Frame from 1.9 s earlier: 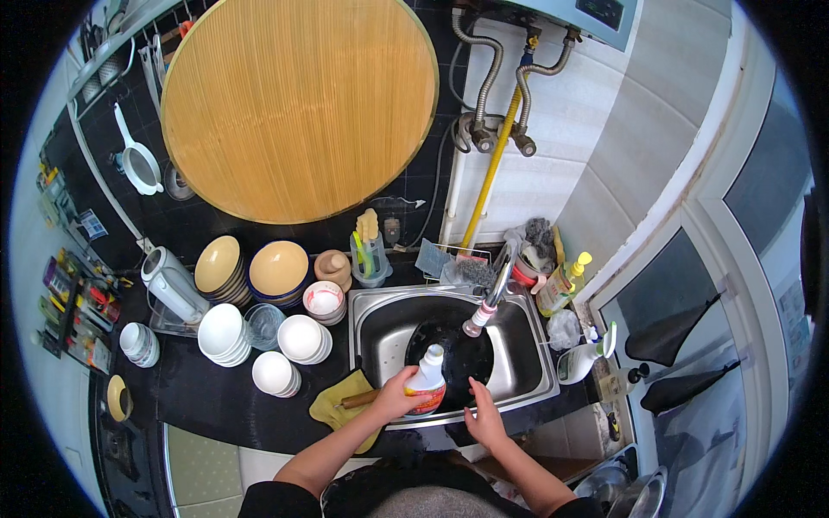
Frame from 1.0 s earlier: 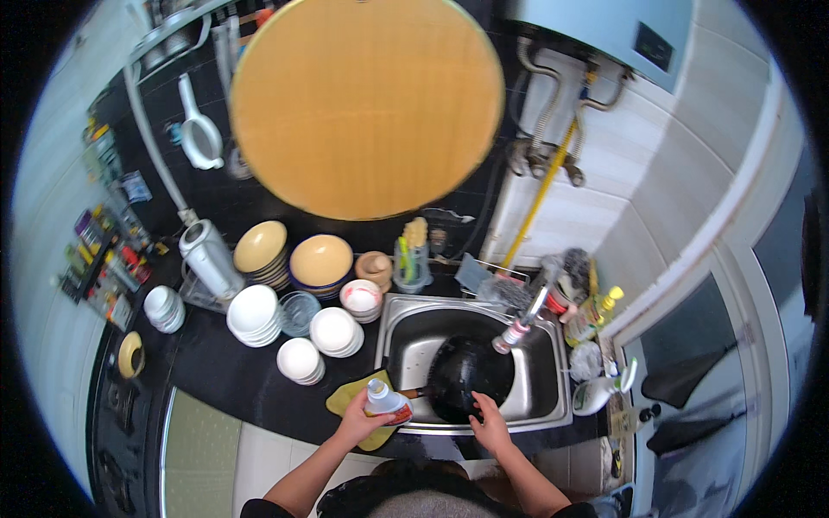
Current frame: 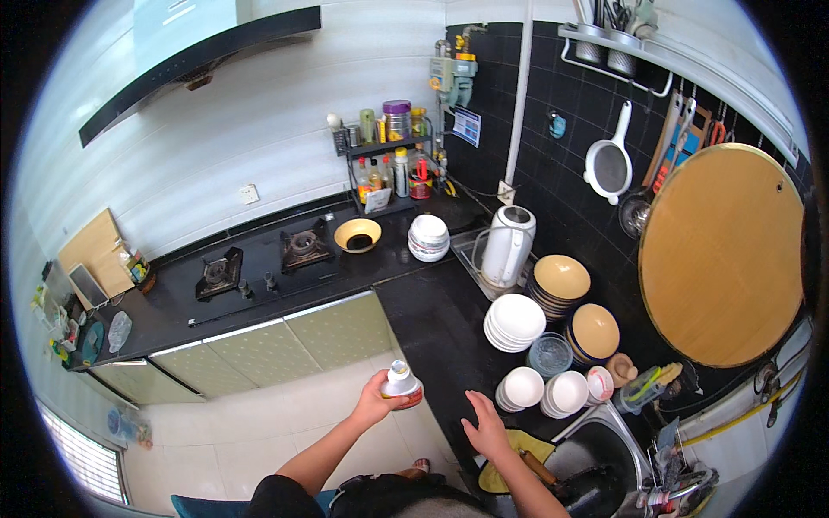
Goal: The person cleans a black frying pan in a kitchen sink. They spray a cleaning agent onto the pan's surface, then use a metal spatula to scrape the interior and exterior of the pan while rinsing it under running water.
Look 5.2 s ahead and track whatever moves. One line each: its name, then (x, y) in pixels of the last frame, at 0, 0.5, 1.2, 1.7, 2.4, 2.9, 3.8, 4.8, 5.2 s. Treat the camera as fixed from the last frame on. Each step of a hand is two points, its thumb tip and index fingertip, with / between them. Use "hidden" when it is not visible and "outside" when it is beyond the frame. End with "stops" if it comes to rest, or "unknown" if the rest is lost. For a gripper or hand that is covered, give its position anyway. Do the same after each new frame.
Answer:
white plastic bottle with red label: (402, 385) (332, 364) (203, 370) (148, 389) (105, 394) (94, 398) (115, 418) (134, 436) (134, 436)
left hand: (407, 399)/(400, 376) (339, 375)/(327, 354) (207, 376)/(194, 368) (154, 397)/(142, 392) (113, 432)/(105, 431) (94, 426)/(89, 426) (117, 433)/(117, 434) (128, 441)/(128, 442) (116, 441)/(114, 443)
right hand: (464, 420)/(470, 393) (380, 383)/(379, 355) (191, 356)/(178, 341) (140, 372)/(133, 370) (104, 383)/(100, 381) (93, 389)/(90, 387) (116, 412)/(113, 411) (142, 418)/(140, 414) (125, 421)/(122, 419)

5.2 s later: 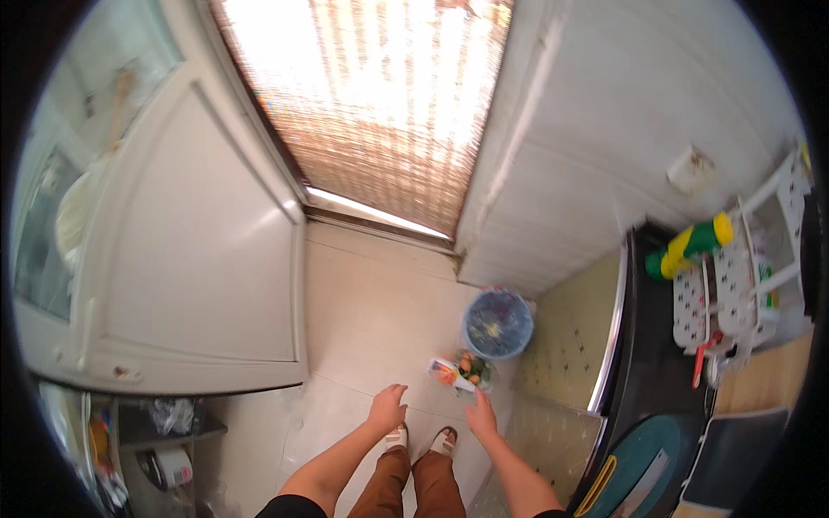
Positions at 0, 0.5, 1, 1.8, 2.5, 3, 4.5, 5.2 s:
left hand: (405, 406)/(406, 387) (259, 490)/(232, 473) outside unknown
right hand: (466, 409)/(478, 388) (309, 452)/(297, 417) outside unknown

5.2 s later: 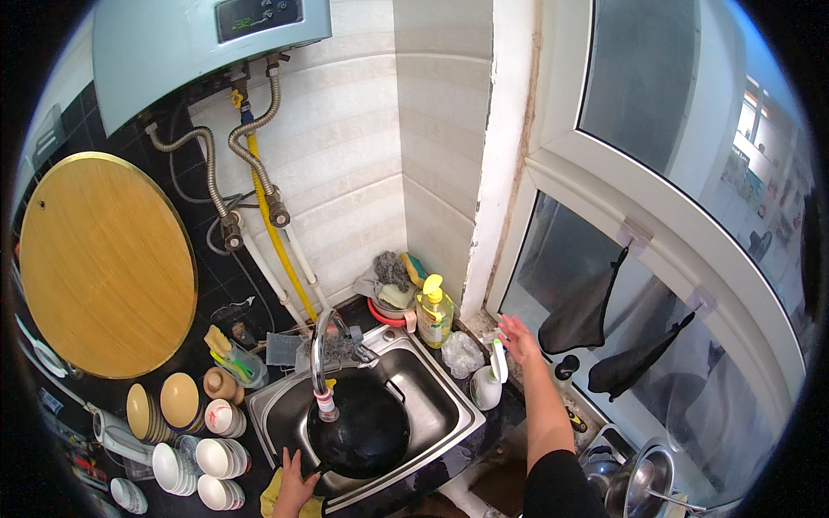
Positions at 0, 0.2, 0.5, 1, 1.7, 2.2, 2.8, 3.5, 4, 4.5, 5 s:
white trigger spray bottle: (488, 382) (488, 382) (488, 382) (487, 378) (408, 430) (390, 426) (389, 420) (375, 423) (367, 424) (349, 425) (347, 438)
left hand: (319, 478)/(298, 453) (320, 476)/(301, 450) (323, 476)/(305, 449) (331, 473)/(311, 448) (324, 487)/(304, 470) (326, 495)/(308, 477) (312, 489)/(308, 482) (310, 490)/(309, 486) stops
right hand: (508, 328)/(512, 316) (512, 318)/(524, 304) (510, 350)/(511, 324) (480, 363)/(489, 348) (397, 431)/(395, 423) (375, 422)/(377, 414) (374, 417)/(377, 409) (362, 418)/(362, 408) (352, 420)/(355, 410) (340, 425)/(342, 418) (344, 440)/(344, 433)

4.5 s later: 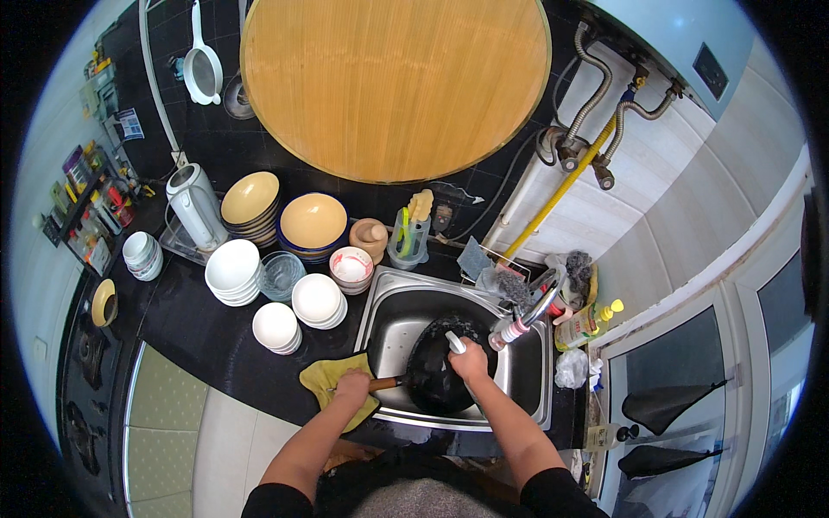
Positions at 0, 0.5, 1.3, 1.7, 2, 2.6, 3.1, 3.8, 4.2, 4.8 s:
white trigger spray bottle: (465, 357) (455, 367) (484, 401) (485, 409) (486, 412) (507, 412) (512, 411) (505, 415) (507, 393) (495, 364)
right hand: (453, 352)/(456, 347) (445, 366)/(447, 360) (442, 391)/(443, 385) (443, 403)/(442, 392) (444, 410)/(443, 400) (479, 400)/(482, 389) (489, 398)/(491, 388) (480, 401)/(483, 392) (488, 377)/(492, 368) (475, 352)/(480, 341)

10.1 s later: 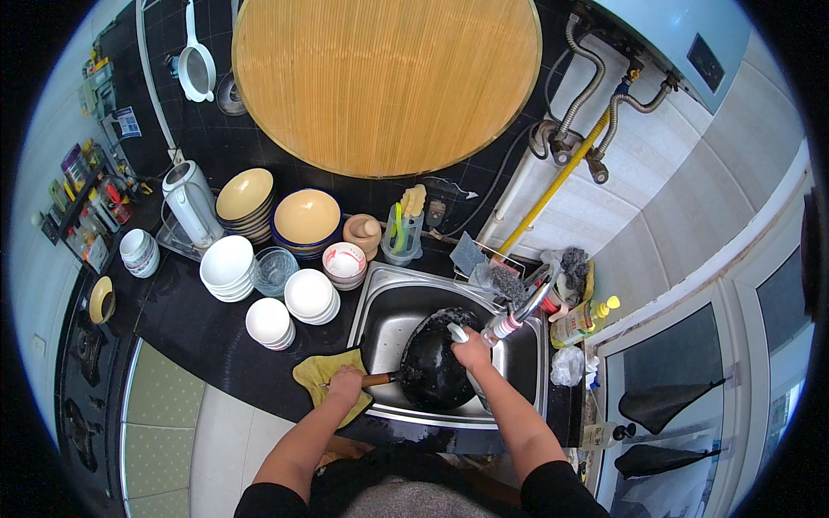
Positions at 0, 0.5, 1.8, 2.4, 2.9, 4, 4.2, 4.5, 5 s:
white trigger spray bottle: (473, 363) (456, 369) (494, 391) (502, 354) (489, 348) (492, 341) stops
left hand: (354, 382)/(356, 380) (353, 382)/(355, 380) (338, 386)/(338, 376) (332, 386)/(331, 378) stops
right hand: (454, 344)/(460, 334) (444, 367)/(446, 360) (487, 392)/(489, 382) (496, 354)/(497, 346) (485, 349)/(485, 342) (487, 343)/(488, 333) stops

